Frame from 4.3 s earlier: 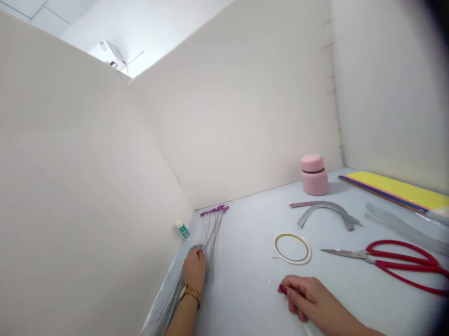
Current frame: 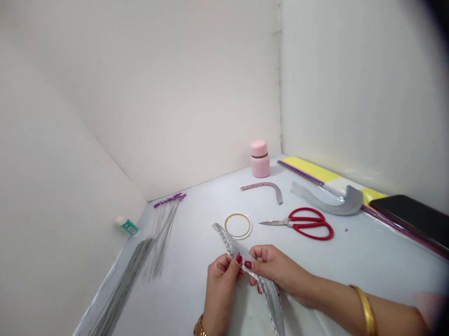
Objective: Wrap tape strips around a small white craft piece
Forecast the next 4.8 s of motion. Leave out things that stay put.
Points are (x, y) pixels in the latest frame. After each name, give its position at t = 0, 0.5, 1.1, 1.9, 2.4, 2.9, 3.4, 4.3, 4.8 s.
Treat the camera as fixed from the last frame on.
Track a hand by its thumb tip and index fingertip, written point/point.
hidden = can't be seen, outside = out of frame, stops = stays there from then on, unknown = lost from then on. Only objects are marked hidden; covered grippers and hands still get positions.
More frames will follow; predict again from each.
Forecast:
bundle of grey-white patterned paper strips: (247, 262) (254, 253) (264, 239) (309, 187) (251, 188) stops
single white patterned paper strip: hidden (244, 275) (215, 235) (200, 283) (211, 266) (214, 270) (223, 285) (244, 267) (236, 259)
left hand: (241, 254)/(245, 270) (231, 251)/(236, 259) (200, 248)/(199, 259) (176, 248)/(170, 255) (208, 249)/(207, 254) (206, 253)/(207, 250) (207, 254)/(207, 250) (238, 273)/(246, 276) (225, 267)/(237, 260)
right hand: (244, 264)/(250, 267) (245, 253)/(248, 260) (256, 233)/(262, 237) (297, 177)/(291, 179) (252, 188)/(251, 183) (302, 230)/(300, 229) (228, 307)/(233, 305) (253, 264)/(252, 271) (255, 257)/(248, 246)

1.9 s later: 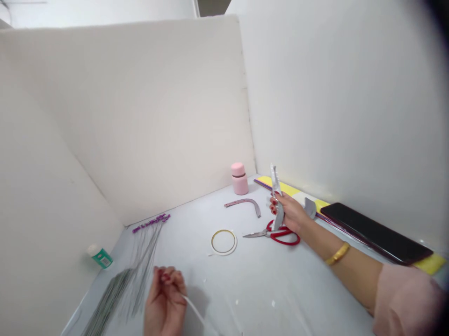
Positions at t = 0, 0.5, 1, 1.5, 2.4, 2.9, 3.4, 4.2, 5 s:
bundle of grey-white patterned paper strips: (278, 200) (234, 204) stops
single white patterned paper strip: (191, 305) (201, 287) (204, 291) (214, 303) (232, 280) (225, 273) (222, 269) (234, 268) (236, 276)
left hand: (165, 271)/(159, 278) (197, 269)/(196, 274) (195, 275)/(196, 269) (196, 274)/(197, 269) (227, 287)/(235, 290) (215, 284)/(226, 274) (208, 284)/(215, 272) (228, 286)/(233, 276) (234, 279)/(236, 285)
right hand: (269, 192)/(265, 194) (234, 204)/(233, 199) (277, 237)/(276, 236) (220, 324)/(225, 323) (241, 276)/(240, 284) (242, 267)/(235, 259) (243, 253)/(243, 260) (244, 259)/(244, 269) (235, 272)/(238, 272)

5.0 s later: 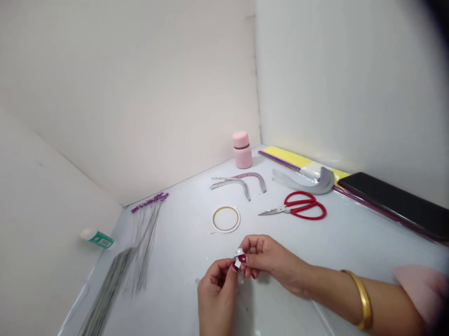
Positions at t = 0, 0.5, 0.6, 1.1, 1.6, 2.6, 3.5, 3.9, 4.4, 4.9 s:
single white patterned paper strip: (239, 259) (240, 260) (242, 260) (235, 262) (234, 269) stops
left hand: (237, 262)/(239, 266) (244, 264)/(245, 270) (245, 265)/(246, 266) (233, 262)/(235, 265) (226, 259)/(230, 270) (222, 258)/(224, 268) (228, 261)/(231, 271) (229, 263)/(233, 269) (227, 260)/(229, 263) (228, 260)/(230, 265)
right hand: (238, 258)/(242, 255) (237, 258)/(244, 259) (238, 258)/(246, 259) (238, 270)/(243, 267) (239, 279)/(246, 286) (237, 263)/(242, 269) (232, 275)/(246, 290) (238, 274)/(246, 287) (238, 274)/(244, 287) (240, 281)/(246, 289)

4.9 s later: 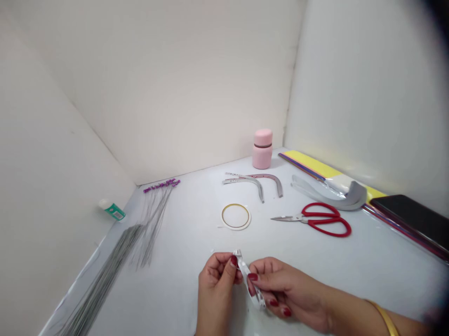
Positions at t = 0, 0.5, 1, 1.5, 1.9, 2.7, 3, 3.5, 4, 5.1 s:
single white patterned paper strip: (244, 269) (249, 277) (248, 277) (252, 271) (253, 278) (244, 276) (240, 275) (244, 268) (245, 272) (254, 277)
left hand: (236, 257)/(237, 262) (241, 264)/(242, 266) (239, 264)/(241, 268) (249, 269)/(251, 275) (250, 267)/(252, 275) (234, 256)/(234, 260) (225, 252)/(225, 256) (227, 252)/(228, 256) (237, 259)/(237, 262) (252, 267)/(252, 275)
right hand: (249, 281)/(253, 290) (247, 274)/(252, 285) (247, 261)/(251, 278) (247, 264)/(257, 268) (249, 268)/(252, 267) (257, 278)/(238, 275) (258, 293)/(247, 305) (257, 251)/(259, 262) (246, 272)/(254, 285) (250, 269)/(248, 267)

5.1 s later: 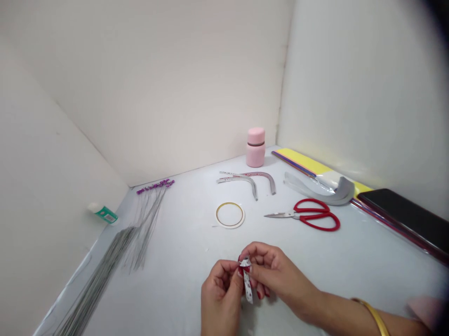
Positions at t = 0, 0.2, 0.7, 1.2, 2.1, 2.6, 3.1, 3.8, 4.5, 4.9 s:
single white patterned paper strip: (246, 273) (245, 268) (253, 253) (241, 255) (247, 257) (250, 259) (249, 255) stops
left hand: (244, 263)/(244, 271) (244, 262)/(245, 271) (247, 266)/(247, 273) (243, 263)/(241, 268) (243, 268)/(251, 291) (246, 272)/(254, 288) (247, 269)/(253, 279) (245, 274)/(255, 281) (248, 265)/(252, 272) (251, 274)/(252, 272)
right hand: (242, 265)/(241, 264) (247, 269)/(243, 263) (260, 219)/(257, 228) (262, 214)/(255, 220) (241, 249)/(252, 266) (243, 249)/(253, 262) (242, 255)/(253, 266) (242, 253)/(252, 268) (243, 255)/(259, 269) (244, 255)/(258, 273)

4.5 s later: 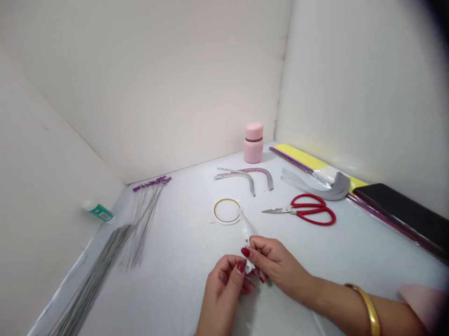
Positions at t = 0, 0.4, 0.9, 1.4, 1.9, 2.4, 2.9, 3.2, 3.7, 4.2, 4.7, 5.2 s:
single white patterned paper strip: (248, 252) (246, 251) (244, 249) (244, 249) (245, 248) (245, 249) (248, 252) (247, 246) (246, 245) (245, 248) (244, 245) (242, 245)
left hand: (247, 262)/(251, 269) (249, 271)/(250, 268) (244, 261)/(246, 259) (243, 265)/(251, 266) (240, 267)/(245, 274) (240, 271)/(247, 281) (245, 262)/(242, 271) (242, 260)/(245, 260) (249, 265)/(253, 273) (241, 260)/(235, 254) (239, 264)/(238, 259) (241, 265)/(238, 256)
right hand: (242, 252)/(257, 265) (242, 252)/(256, 270) (242, 251)/(252, 266) (243, 249)/(253, 264) (242, 251)/(253, 262) (241, 252)/(252, 264) (247, 249)/(257, 266) (245, 247)/(254, 263) (244, 251)/(255, 268) (239, 262)/(240, 269) (241, 251)/(247, 265) (240, 249)/(247, 258)

